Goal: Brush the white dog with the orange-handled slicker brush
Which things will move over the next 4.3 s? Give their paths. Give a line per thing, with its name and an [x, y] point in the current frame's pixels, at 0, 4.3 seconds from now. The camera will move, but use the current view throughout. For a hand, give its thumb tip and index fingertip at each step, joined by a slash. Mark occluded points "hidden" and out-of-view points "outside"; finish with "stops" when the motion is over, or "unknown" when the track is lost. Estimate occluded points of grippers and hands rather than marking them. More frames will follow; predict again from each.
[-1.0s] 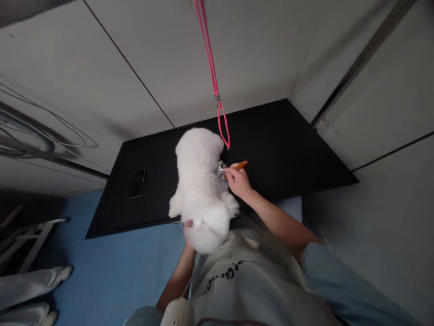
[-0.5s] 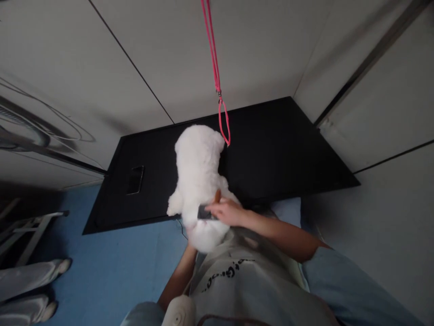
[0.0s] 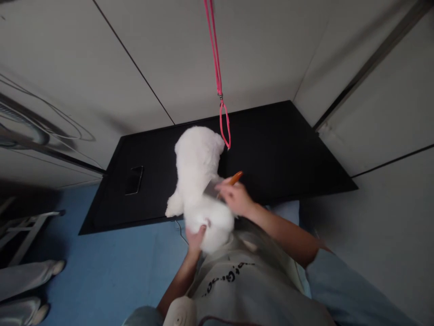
orange-handled slicker brush: [222, 185] [250, 180]
right hand: [221, 191]/[212, 187] [253, 185]/[247, 178]

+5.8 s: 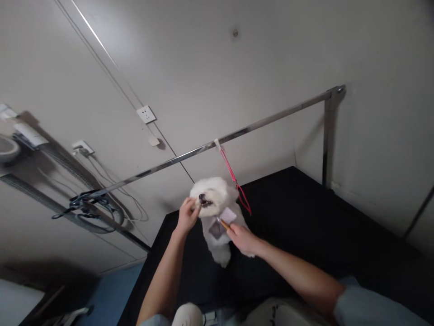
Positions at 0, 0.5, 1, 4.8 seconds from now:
orange-handled slicker brush: [224, 225] [229, 225] [231, 215] [227, 217]
fluffy white dog: [218, 216] [228, 214] [231, 220] [225, 210]
left hand: [202, 207]/[201, 203] [231, 182]/[228, 188] [241, 178]/[234, 183] [198, 186]/[200, 186]
right hand: [228, 230]/[229, 235] [227, 229]/[225, 233] [227, 215]/[226, 218] [235, 231]/[235, 238]

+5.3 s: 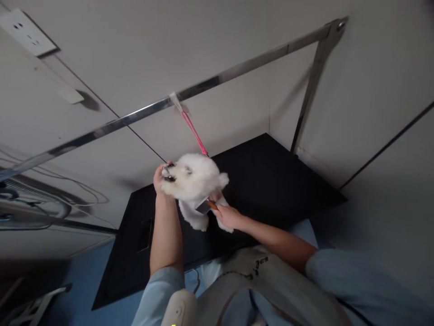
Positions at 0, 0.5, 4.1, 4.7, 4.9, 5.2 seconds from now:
orange-handled slicker brush: [210, 205] [215, 217] [275, 202] stops
fluffy white dog: [199, 186] [214, 191] [108, 239] stops
black smartphone: [144, 234] [144, 234] [241, 214] stops
left hand: [164, 166]/[168, 167] [204, 199]/[206, 201] [221, 214]/[234, 212] [221, 219]/[232, 212] stops
right hand: [217, 217]/[219, 220] [213, 220]/[213, 227] [243, 226]/[244, 217] stops

